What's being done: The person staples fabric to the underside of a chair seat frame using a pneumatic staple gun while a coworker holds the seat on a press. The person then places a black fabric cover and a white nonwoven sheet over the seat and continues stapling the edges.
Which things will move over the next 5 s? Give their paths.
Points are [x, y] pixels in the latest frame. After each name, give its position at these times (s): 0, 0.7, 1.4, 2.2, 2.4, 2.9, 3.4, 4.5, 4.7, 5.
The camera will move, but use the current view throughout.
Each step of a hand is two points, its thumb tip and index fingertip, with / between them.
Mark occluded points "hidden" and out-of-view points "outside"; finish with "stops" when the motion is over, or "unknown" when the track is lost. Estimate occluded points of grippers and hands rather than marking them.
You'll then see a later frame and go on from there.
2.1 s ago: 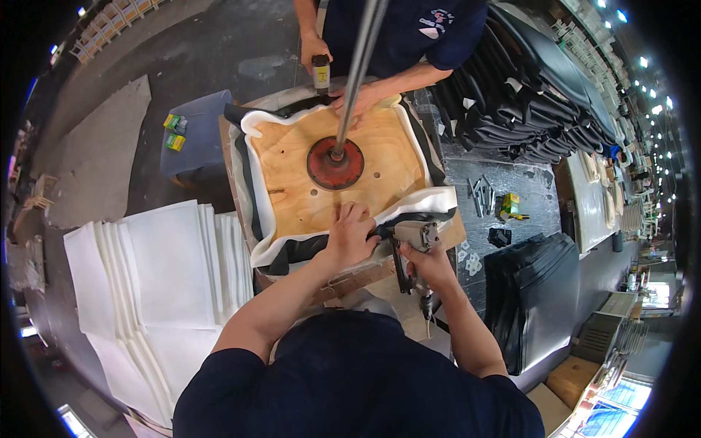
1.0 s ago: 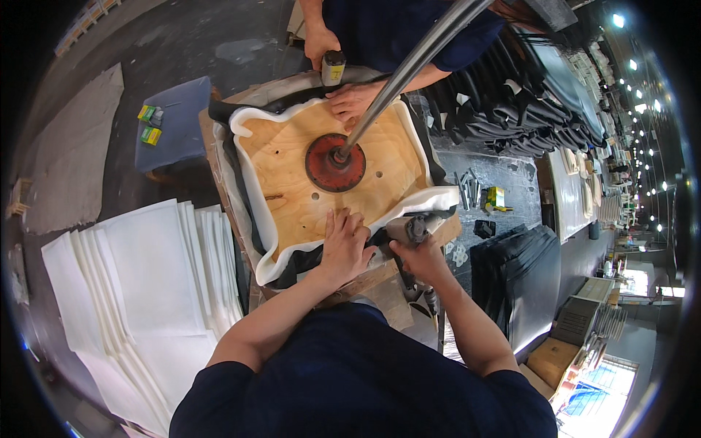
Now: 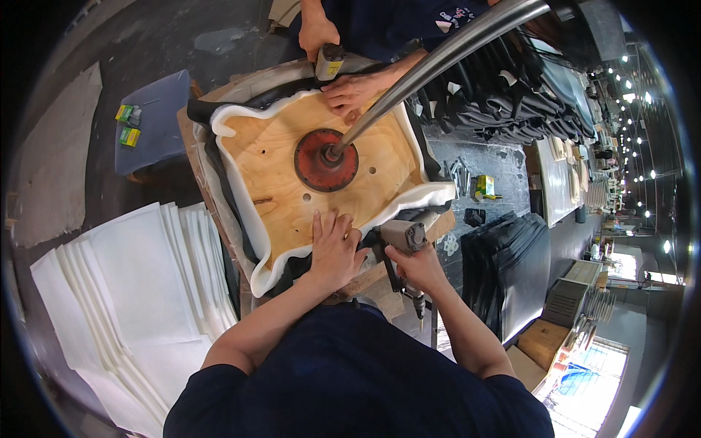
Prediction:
grey pneumatic staple gun: [401, 242] [395, 244] [392, 252] [388, 254] [385, 246] [393, 256] [382, 257] [377, 257] [383, 262] [385, 271]
left hand: [365, 251]/[356, 238] [366, 241]/[360, 233] [360, 245]/[354, 238] [354, 246]/[350, 238] [355, 244]/[352, 235] [350, 247]/[344, 241] [348, 247]/[346, 239] [335, 230]/[336, 223] [331, 239]/[331, 232] [339, 249]/[337, 241]
right hand: [385, 249]/[391, 248] [379, 251]/[385, 245] [375, 260]/[380, 253] [371, 263]/[377, 252] [370, 254]/[376, 241] [377, 265]/[381, 252] [366, 266]/[372, 251] [359, 269]/[368, 250] [365, 271]/[373, 253] [367, 280]/[378, 254]

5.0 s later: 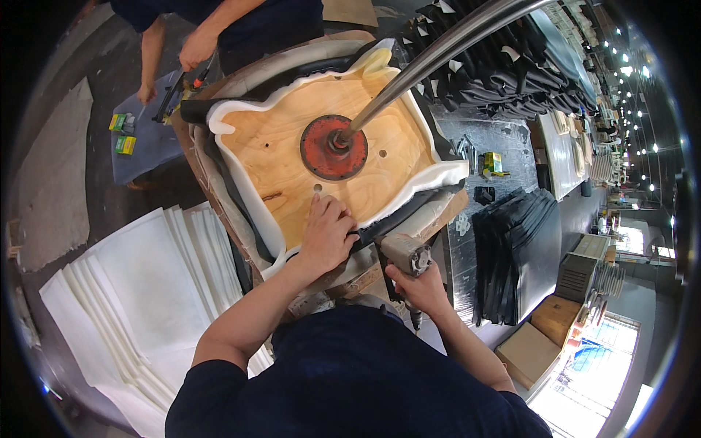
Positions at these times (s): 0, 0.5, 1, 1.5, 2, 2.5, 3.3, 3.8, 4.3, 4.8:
grey pneumatic staple gun: [403, 257] [392, 253] [391, 248] [393, 240] [395, 255] [388, 250] [393, 257] [383, 249] [379, 245] [418, 292]
cardboard-covered rotating seat jig: [449, 209] [449, 209] [449, 209] [449, 209] [449, 209] [449, 209] [449, 209] [449, 209] [449, 213] [415, 238]
left hand: [354, 238]/[352, 230] [356, 236]/[352, 232] [354, 235]/[353, 231] [342, 234]/[344, 209] [358, 238]/[347, 198] [354, 231]/[350, 200] [354, 233]/[345, 199] [347, 227]/[343, 199] [330, 223]/[337, 198] [344, 279]/[349, 244]
right hand: [387, 268]/[395, 241] [376, 266]/[383, 241] [375, 262]/[381, 235] [378, 251]/[379, 243] [377, 268]/[384, 243] [371, 264]/[379, 240] [375, 267]/[380, 264] [369, 261]/[374, 248] [363, 258]/[372, 242] [404, 288]/[409, 288]

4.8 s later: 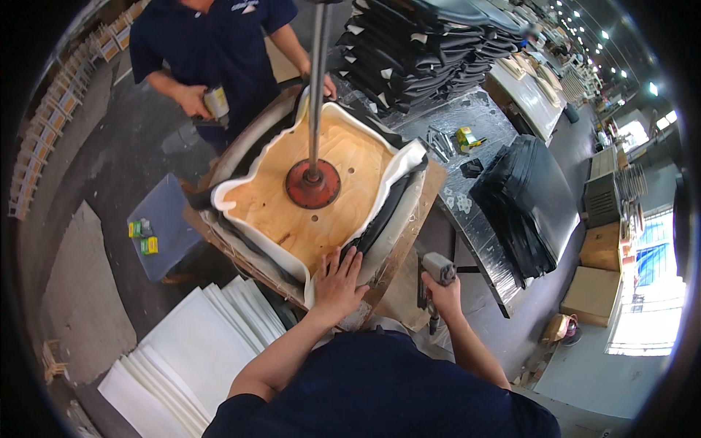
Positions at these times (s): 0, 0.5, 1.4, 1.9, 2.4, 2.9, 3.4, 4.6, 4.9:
grey pneumatic staple gun: [436, 273] [447, 305] [446, 306] [430, 309] [436, 315] [438, 309] [460, 259] [447, 266] [440, 266]
plywood chair seat with foam and black cover: [313, 195] [319, 189] [338, 194] [335, 195] [322, 193] [329, 188] [336, 184] [318, 191] [317, 190]
cardboard-covered rotating seat jig: [412, 228] [412, 226] [434, 186] [264, 269] [248, 264] [245, 253] [428, 155] [413, 177] [418, 179]
left hand: [366, 285]/[358, 254] [385, 272]/[371, 245] [381, 280]/[381, 262] [364, 305]/[369, 290] [348, 289]/[338, 266] [313, 278]/[308, 259] [398, 241]/[393, 223] [384, 257]/[378, 252] [388, 253]/[380, 249]
right hand: [422, 274]/[427, 273] [435, 303]/[441, 303] [436, 303]/[442, 304] [420, 310]/[426, 308] [425, 316]/[430, 315] [427, 307]/[431, 307] [450, 260]/[456, 253] [439, 273]/[442, 260] [429, 275]/[434, 258]

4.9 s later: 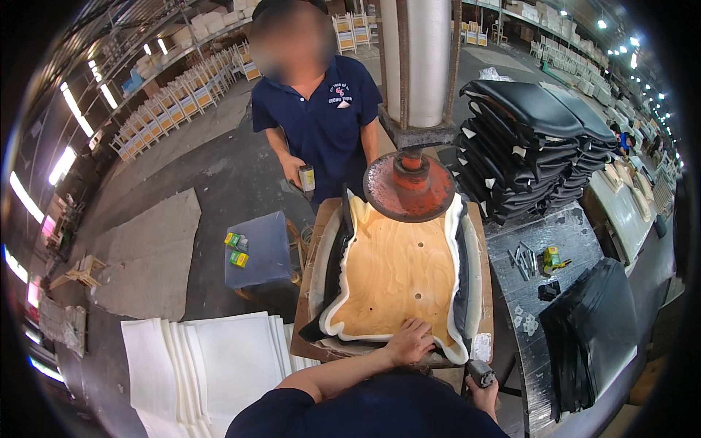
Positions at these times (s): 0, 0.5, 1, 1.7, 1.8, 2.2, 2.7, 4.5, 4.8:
grey pneumatic staple gun: [479, 374] [470, 380] [471, 380] [488, 372] [494, 367] [513, 354] [510, 355] [519, 362] [516, 362]
right hand: [465, 379]/[477, 366] [457, 382]/[471, 370] [457, 382]/[471, 370] [476, 373]/[484, 365] [484, 366]/[491, 357] [505, 349]/[509, 346] [503, 349]/[506, 348] [510, 356]/[512, 358] [508, 358]/[509, 360]

